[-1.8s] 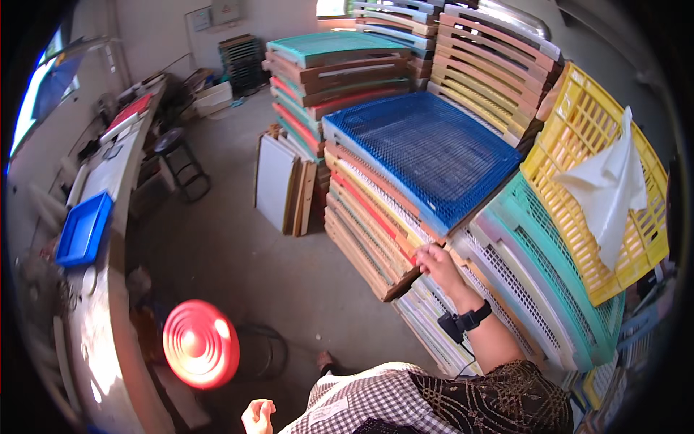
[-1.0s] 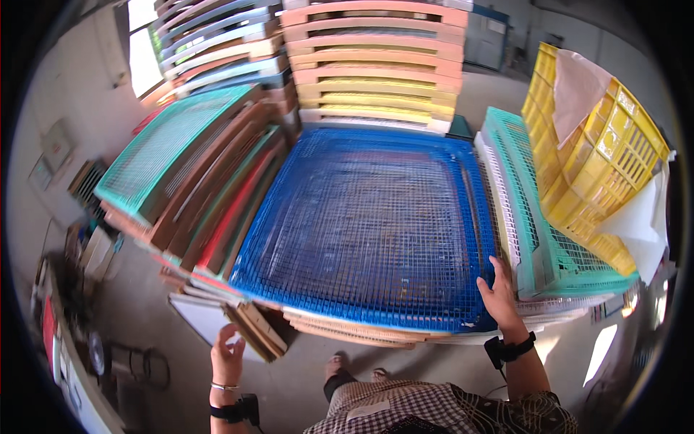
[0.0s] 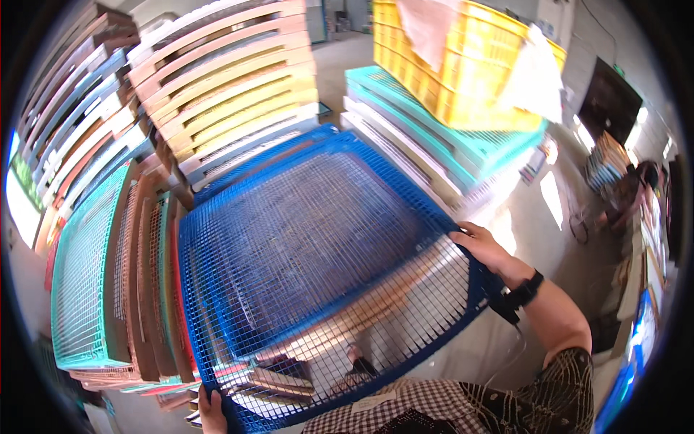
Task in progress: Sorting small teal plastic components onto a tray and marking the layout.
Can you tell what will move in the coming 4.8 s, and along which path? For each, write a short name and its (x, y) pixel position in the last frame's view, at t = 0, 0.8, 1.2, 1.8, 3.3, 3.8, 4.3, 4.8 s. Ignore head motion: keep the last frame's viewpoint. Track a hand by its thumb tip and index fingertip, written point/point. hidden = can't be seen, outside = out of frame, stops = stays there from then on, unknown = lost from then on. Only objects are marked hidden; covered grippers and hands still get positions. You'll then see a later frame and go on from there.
blue mesh tray: (325, 277) (568, 272) hidden hidden hidden hidden hidden hidden
left hand: (215, 395)/(206, 386) (273, 301)/(263, 266) (464, 269)/(465, 239) (593, 413)/(588, 410) (585, 430)/(591, 419) stops
right hand: (451, 235)/(449, 228) (627, 341)/(638, 311) unknown

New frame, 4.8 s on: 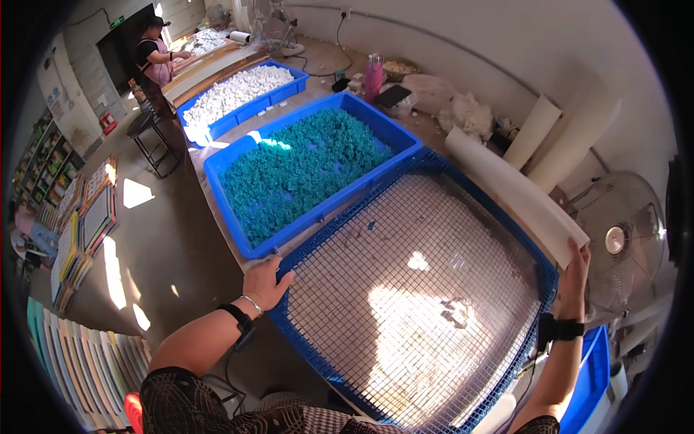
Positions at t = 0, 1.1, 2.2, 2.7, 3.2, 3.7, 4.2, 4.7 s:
blue mesh tray: (412, 288) (427, 298) stops
white paper roll: (518, 195) (361, 356) (382, 346) (365, 373) (320, 404) (323, 391) (331, 390) (329, 390)
left hand: (292, 275)/(281, 260) (264, 274)/(265, 233) (368, 286)/(362, 282) (305, 337)/(299, 334) (288, 363)/(286, 359) (316, 340)/(313, 337) (313, 337)/(326, 327) (302, 378)/(327, 362)
right hand: (574, 243)/(572, 234) (448, 432)/(465, 420) (471, 388)/(489, 376) outside outside (390, 426)/(390, 425) (397, 422)/(402, 422) (340, 426)/(364, 410)

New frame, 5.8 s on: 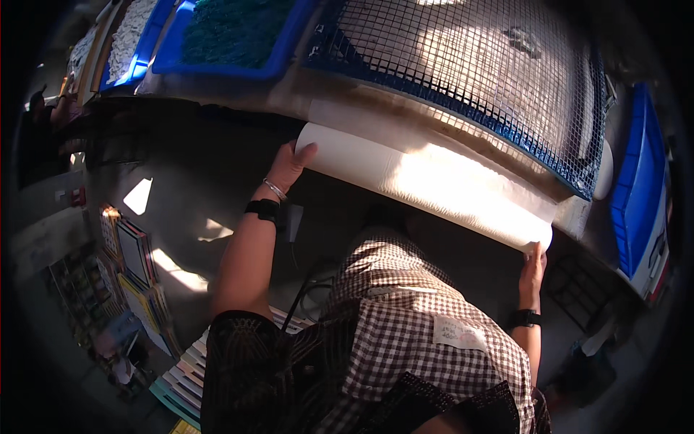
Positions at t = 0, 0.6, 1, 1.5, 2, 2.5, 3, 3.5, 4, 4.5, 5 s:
white paper roll: (428, 182) (420, 191) (431, 200) (422, 188) (416, 182) (415, 185) (410, 176) (416, 163) stops
left hand: (316, 144)/(319, 147) (326, 162)/(327, 162) (331, 155)/(328, 152) (329, 139)/(317, 149) (325, 148)/(318, 150) (334, 147)/(330, 137) (333, 144)/(325, 138) (338, 140)/(331, 133) (341, 141)/(330, 129) (340, 140)/(332, 134) (341, 149)/(331, 141)
right hand: (539, 245)/(535, 237) (532, 240)/(523, 241) (531, 253)/(532, 247) (522, 231)/(518, 230) (515, 235)/(513, 234) (523, 245)/(526, 239) (512, 229)/(514, 222) (514, 209)/(518, 205) (518, 205)/(519, 204) (508, 201)/(512, 200) (502, 202)/(505, 202)

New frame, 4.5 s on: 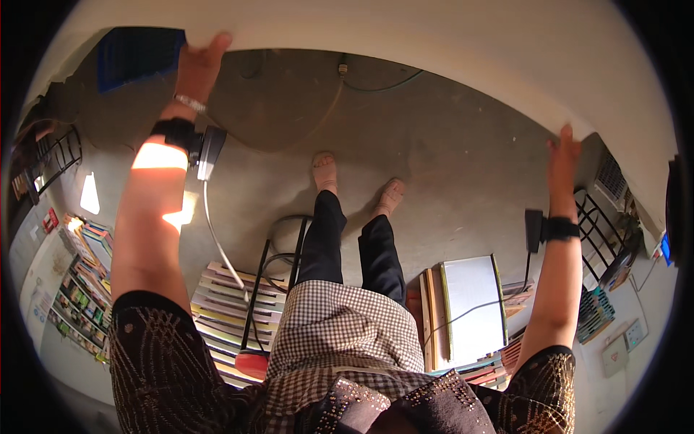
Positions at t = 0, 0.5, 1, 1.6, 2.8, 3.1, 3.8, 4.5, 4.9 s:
white paper roll: (396, 41) (397, 51) (389, 66) (383, 75) (374, 83) (377, 93) (368, 89) (372, 100) (368, 95)
left hand: (231, 37)/(223, 33) (236, 51)/(225, 46) (240, 66)/(229, 55) (247, 65)/(229, 70) (279, 90)/(270, 82) (279, 81)/(274, 76) (277, 98)/(270, 90) (277, 100)/(266, 94) (283, 105)/(272, 98)
right hand: (560, 127)/(558, 123) (548, 127)/(546, 124) (532, 121)/(531, 119) (509, 130)/(512, 125) (510, 109)/(511, 109) (503, 135)/(505, 131) (497, 109)/(497, 107) (489, 122)/(496, 117) (483, 113)/(489, 108)

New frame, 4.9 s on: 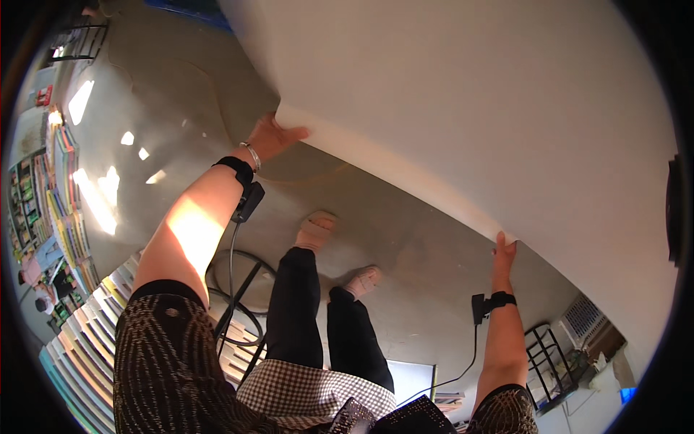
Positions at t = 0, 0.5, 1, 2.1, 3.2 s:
white paper roll: (401, 169) (395, 174) (407, 187) (331, 279) outside
left hand: (311, 132)/(300, 118) (311, 147)/(304, 131) (335, 155)/(316, 135) (274, 251)/(263, 233) unknown
right hand: (498, 234)/(503, 230) (493, 233)/(496, 233) (502, 245)/(508, 243) (444, 320)/(448, 321) outside

